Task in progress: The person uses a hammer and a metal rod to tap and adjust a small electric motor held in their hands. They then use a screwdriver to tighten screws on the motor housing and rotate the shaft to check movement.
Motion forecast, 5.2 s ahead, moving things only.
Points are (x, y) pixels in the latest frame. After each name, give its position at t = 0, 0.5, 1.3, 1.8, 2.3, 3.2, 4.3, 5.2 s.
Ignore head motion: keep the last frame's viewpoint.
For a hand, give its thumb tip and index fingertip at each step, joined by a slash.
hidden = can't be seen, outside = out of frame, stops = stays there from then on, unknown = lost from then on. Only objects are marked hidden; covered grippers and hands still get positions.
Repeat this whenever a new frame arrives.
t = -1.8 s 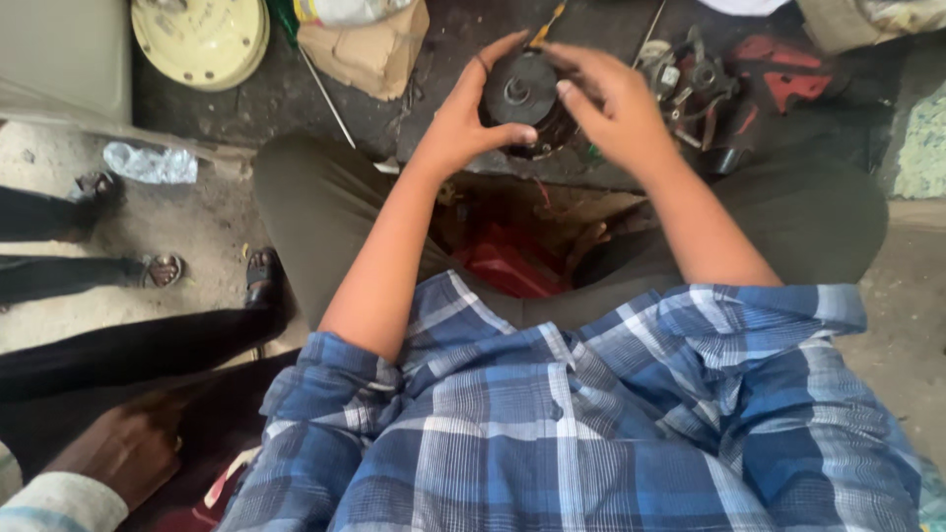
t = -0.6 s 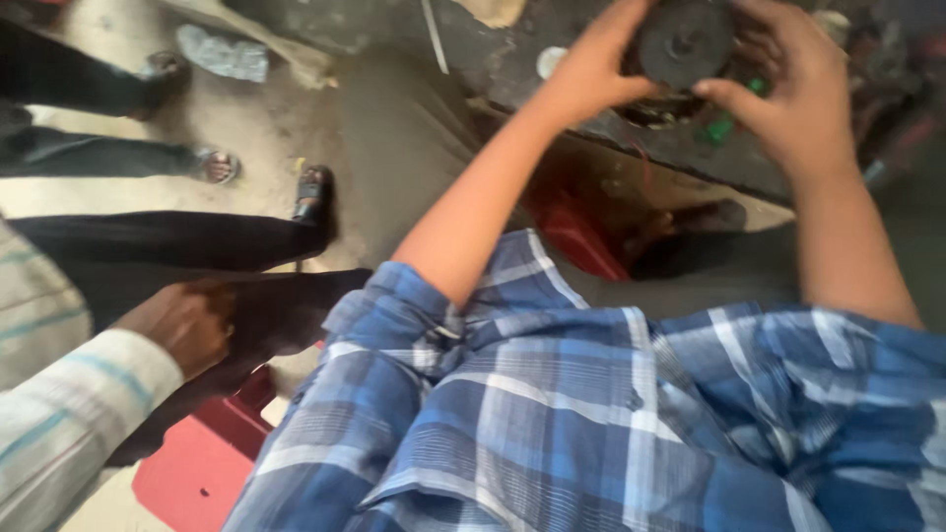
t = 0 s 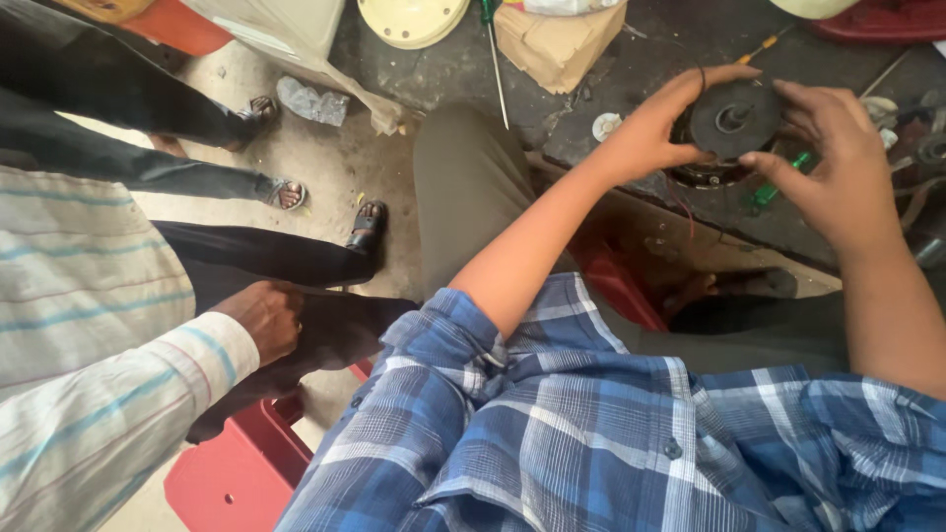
small metal bushing: hidden hidden hidden hidden hidden hidden (734, 85) (712, 42)
left hand: (720, 160)/(746, 73) (707, 157)/(734, 74) (715, 147)/(719, 73) (715, 150)/(717, 77) (732, 130)/(723, 30) (712, 154)/(753, 76) (726, 104)/(738, 79) (704, 66)/(719, 33)
right hand: (742, 163)/(785, 87) (746, 159)/(786, 85) (731, 170)/(788, 89) (719, 165)/(791, 100) (744, 150)/(794, 97) (713, 167)/(803, 92) (734, 165)/(794, 91) (730, 162)/(804, 80)

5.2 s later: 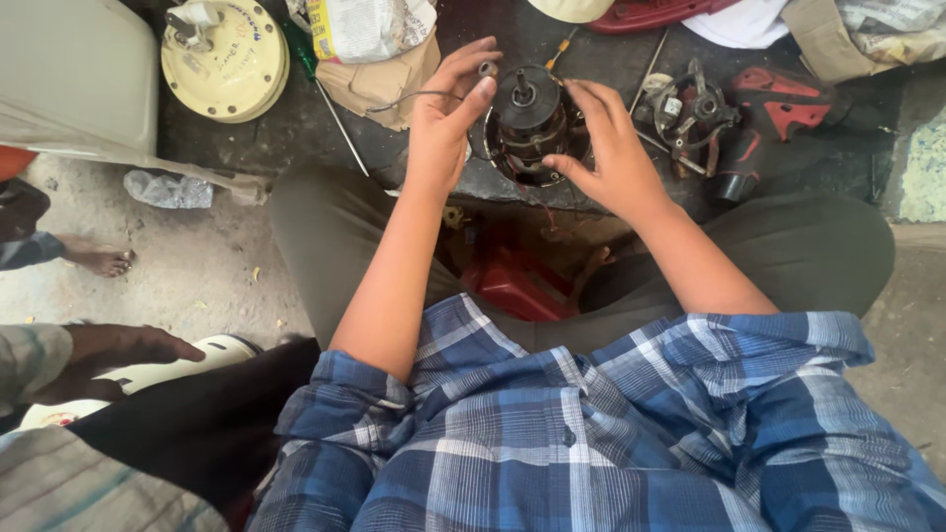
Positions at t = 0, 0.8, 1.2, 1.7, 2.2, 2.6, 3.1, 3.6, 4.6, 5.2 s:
small metal bushing: (488, 68) (577, 135) (610, 114) (811, 48) (779, 61) (769, 60) (761, 64) (752, 66) (741, 68) (739, 68)
left hand: (489, 89)/(491, 59) (560, 148)/(567, 116) (576, 155)/(574, 90) (333, 81)/(322, 74) (353, 61)/(347, 3) (488, 91)/(463, 25) (526, 111)/(508, 34) (527, 106)/(512, 35) (529, 105)/(513, 32) (522, 94)/(500, 27)
right hand: (543, 163)/(571, 83) (561, 155)/(595, 105) (618, 123)/(644, 86) (834, 63)/(825, 48) (801, 65)/(798, 56) (791, 67)/(790, 51) (783, 70)/(782, 54) (773, 72)/(773, 58) (762, 72)/(764, 58) (758, 72)/(759, 57)

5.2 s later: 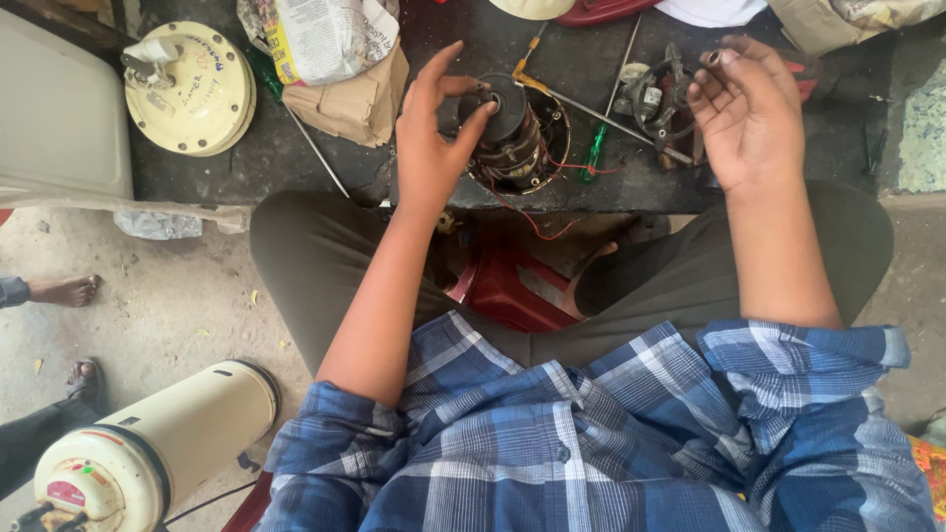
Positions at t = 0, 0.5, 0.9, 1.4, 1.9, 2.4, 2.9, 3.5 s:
small metal bushing: (712, 58) (713, 58) (709, 60) (707, 62) (699, 62) (699, 62) (697, 61) (691, 58)
right hand: (732, 61)/(733, 45) (733, 59)/(733, 42) (730, 63)/(729, 44) (728, 64)/(729, 48) (722, 65)/(722, 48) (723, 63)/(723, 46) (720, 62)/(720, 45) (711, 60)/(713, 42)

